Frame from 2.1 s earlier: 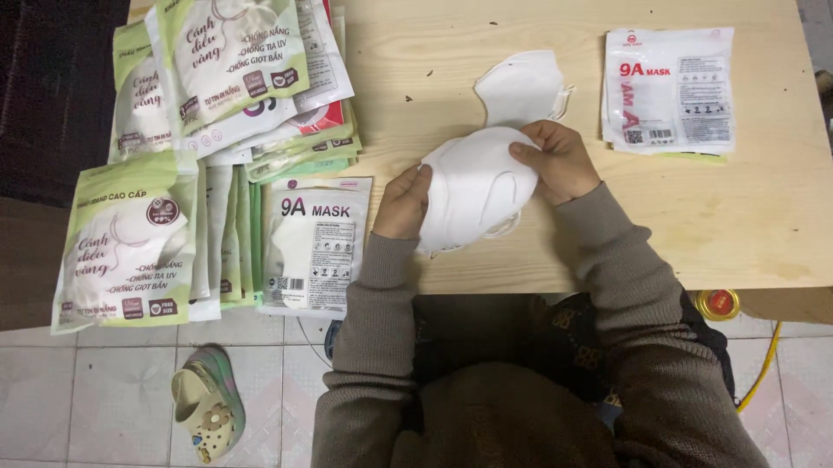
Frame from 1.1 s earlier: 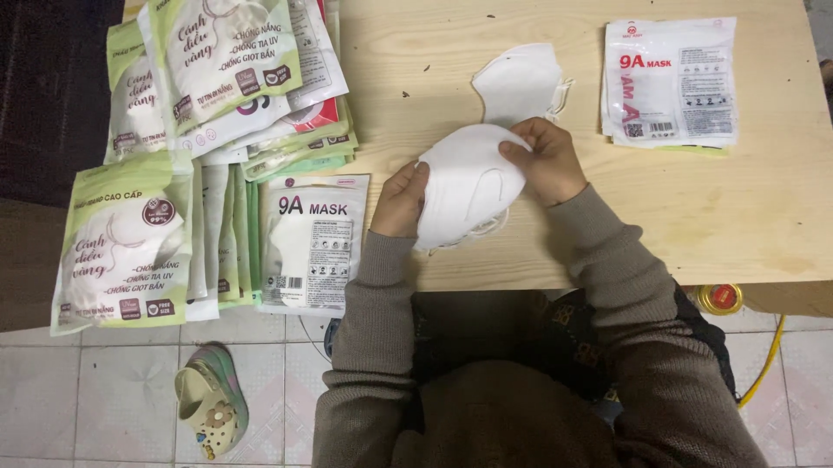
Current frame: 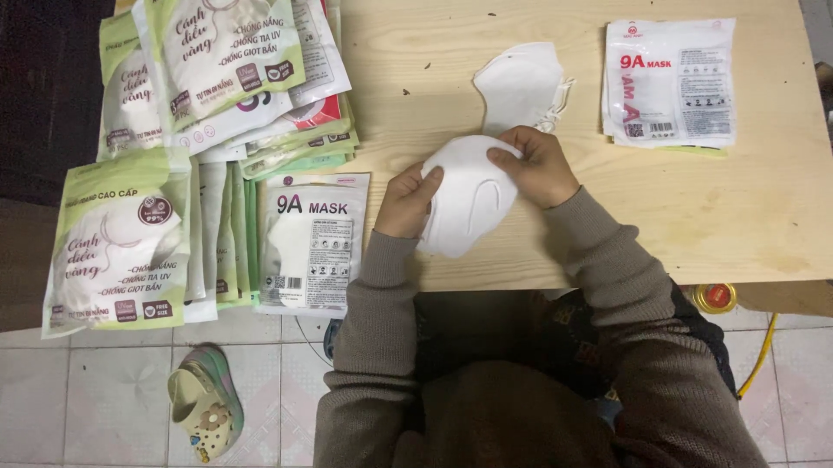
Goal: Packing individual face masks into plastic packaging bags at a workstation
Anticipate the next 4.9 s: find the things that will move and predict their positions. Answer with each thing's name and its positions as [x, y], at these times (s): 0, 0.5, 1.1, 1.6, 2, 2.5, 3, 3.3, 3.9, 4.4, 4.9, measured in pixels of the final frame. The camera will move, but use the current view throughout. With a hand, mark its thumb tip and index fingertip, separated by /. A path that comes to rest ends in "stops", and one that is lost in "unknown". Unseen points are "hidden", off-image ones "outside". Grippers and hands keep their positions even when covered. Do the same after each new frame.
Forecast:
white face mask: [519, 86] [513, 95] [515, 87] [469, 193] hidden hidden hidden hidden hidden hidden hidden
white face mask: hidden hidden hidden [522, 88] [516, 94] [517, 95] [523, 88] [544, 96] [472, 183] [487, 159] [471, 193]
left hand: [436, 169]/[447, 163] [436, 175]/[441, 149] [438, 180]/[447, 172] [438, 153]/[452, 170] [440, 171]/[444, 185] [438, 174]/[439, 184] [429, 167]/[437, 155] [416, 161]/[431, 164] [417, 163]/[426, 185] [427, 160]/[442, 155] [439, 167]/[448, 162]
right hand: [489, 150]/[494, 147] [516, 98]/[539, 54] [526, 79]/[542, 66] [465, 180]/[475, 160] [508, 86]/[528, 71] [517, 89]/[553, 57] [559, 52]/[563, 50] [590, 56]/[604, 38] [499, 145]/[496, 129] [529, 124]/[529, 112] [498, 153]/[492, 144]

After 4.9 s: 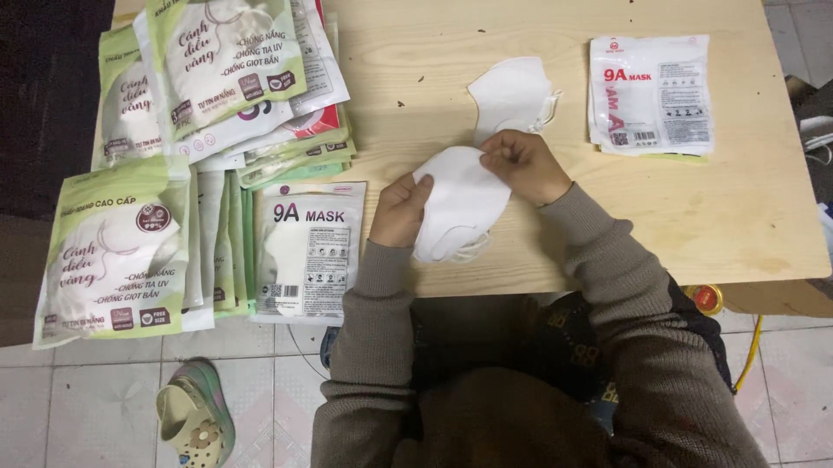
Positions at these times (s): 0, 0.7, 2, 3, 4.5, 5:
white face mask: [510, 97] [506, 101] [466, 187] hidden hidden hidden
white face mask: hidden hidden [518, 94] [518, 94] [454, 178] [454, 176]
left hand: [429, 174]/[438, 169] [431, 179]/[441, 169] [410, 174]/[428, 180] [429, 178]/[433, 174] [406, 174]/[413, 159] [418, 167]/[425, 158]
right hand: [485, 160]/[480, 152] [508, 98]/[536, 55] [477, 156]/[482, 143] [474, 158]/[475, 157] [472, 194]/[469, 189] [455, 215]/[453, 200]

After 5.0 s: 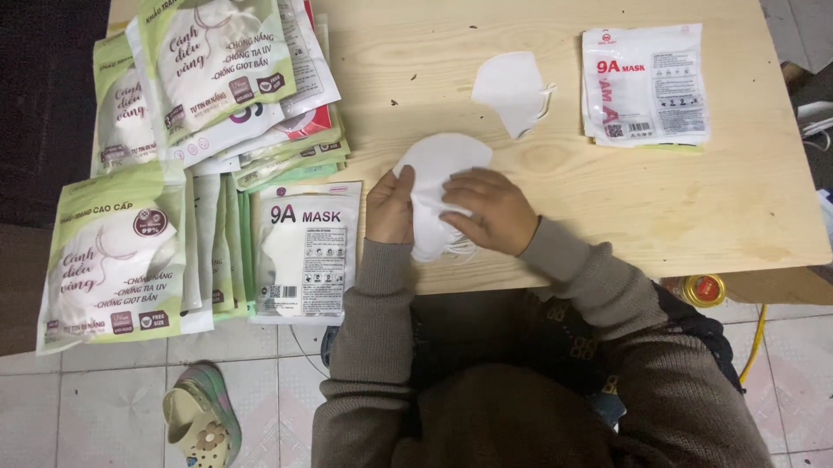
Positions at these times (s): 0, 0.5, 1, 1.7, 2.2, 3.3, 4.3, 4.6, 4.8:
stack of white face masks: [441, 192] [449, 194] [448, 202] [470, 217] [474, 217] [461, 219] [428, 204] stops
white face mask: [510, 91] [512, 86] [512, 100] [476, 214] [481, 215] hidden hidden hidden hidden
left hand: [407, 167]/[414, 157] [409, 168]/[411, 155] [410, 174]/[416, 163] [449, 188]/[459, 170] [431, 183]/[440, 167] [449, 186]/[452, 174] [404, 187]/[411, 180] [410, 186]/[417, 175] [405, 183]/[410, 171]
right hand: [444, 214]/[441, 199] [509, 136]/[514, 120] [528, 137]/[533, 133] [469, 191]/[485, 133] [491, 171]/[491, 160] [477, 166]/[471, 156] [513, 115]/[522, 92] [502, 140]/[532, 93] [512, 131]/[526, 104]

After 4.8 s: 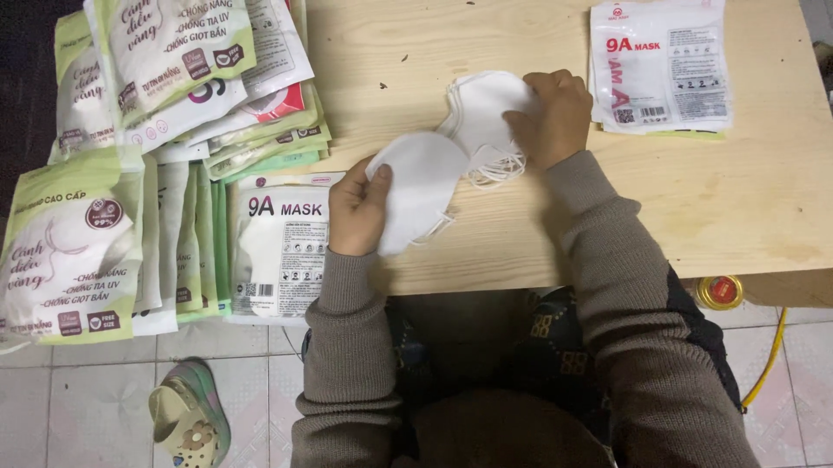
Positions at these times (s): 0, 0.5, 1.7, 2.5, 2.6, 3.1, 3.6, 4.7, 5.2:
stack of white face masks: [416, 189] [388, 173] [410, 186] [425, 191] [430, 190] [392, 174] [405, 174] [434, 194] [417, 181]
white face mask: [492, 114] [489, 124] [412, 185] hidden hidden hidden hidden hidden hidden
white face mask: hidden hidden [492, 120] [447, 177] [437, 186] hidden hidden hidden hidden
white face mask: hidden hidden hidden [491, 111] [491, 111] [491, 111] [487, 122] [424, 199] hidden
left hand: [386, 169]/[392, 156] [360, 166]/[367, 147] [374, 167]/[379, 148] [380, 166]/[386, 150] [385, 166]/[391, 150] [365, 167]/[364, 145] [369, 169]/[367, 146] [404, 172]/[403, 154] [386, 172]/[384, 151]
right hand: [508, 114]/[523, 84] [529, 90]/[538, 86] [499, 131]/[536, 73] [471, 143]/[477, 123] [462, 150]/[469, 132] [513, 109]/[525, 87] [511, 123]/[530, 93] [459, 163]/[462, 157] [506, 129]/[527, 89]

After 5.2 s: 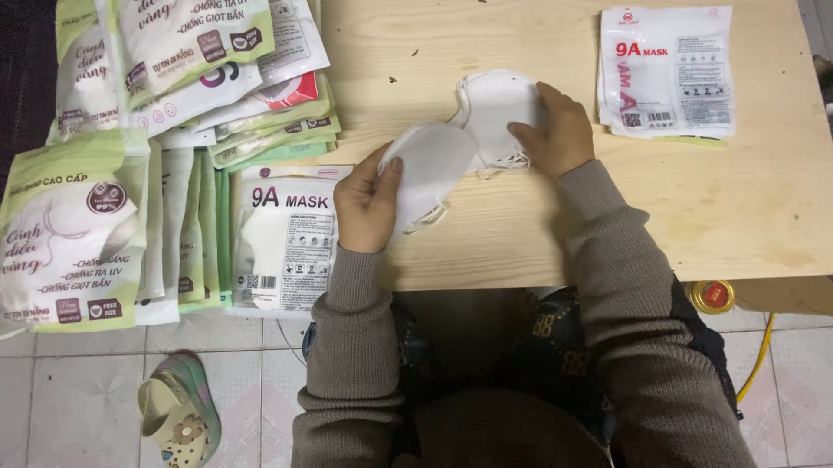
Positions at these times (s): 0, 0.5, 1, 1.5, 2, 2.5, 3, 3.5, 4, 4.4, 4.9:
stack of white face masks: [426, 174] [413, 172] [436, 181] [432, 178] [427, 178] [426, 179] [410, 180] [430, 174] [426, 176] [419, 173] [415, 172]
white face mask: [500, 113] [505, 107] [446, 177] hidden hidden hidden hidden hidden hidden hidden hidden
white face mask: hidden hidden [505, 103] [505, 103] [505, 103] [508, 116] [470, 168] [434, 173] hidden hidden hidden
right hand: [511, 126]/[534, 88] [552, 85]/[554, 88] [475, 142]/[479, 137] [486, 122]/[488, 118] [509, 128]/[550, 69] [537, 94]/[538, 92] [494, 125]/[499, 114] [496, 112]/[497, 114] [506, 124]/[547, 71] [537, 93]/[542, 91] [562, 79]/[573, 67]

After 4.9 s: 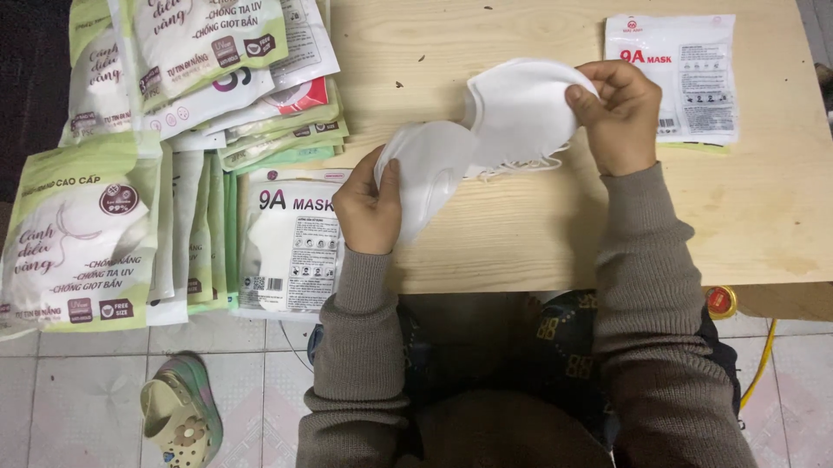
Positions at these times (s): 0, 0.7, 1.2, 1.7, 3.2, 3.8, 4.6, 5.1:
stack of white face masks: [422, 175] [424, 188] [431, 183] [454, 183] [473, 197] [477, 234] [480, 182] [454, 216]
white face mask: [523, 113] [455, 176] [483, 172] [462, 183] hidden hidden hidden hidden
left hand: [391, 164]/[389, 147] [398, 162]/[398, 148] [397, 165]/[399, 154] [402, 171]/[405, 164] [413, 182]/[433, 171] [450, 173]/[468, 170] [435, 192]/[400, 164] [414, 180]/[429, 155]
right hand: [568, 86]/[578, 74] [497, 135]/[500, 122] [537, 112]/[537, 111] [472, 148]/[498, 117] [472, 216]/[477, 191] [482, 220]/[483, 196] [501, 187]/[509, 165] [455, 236]/[461, 213]

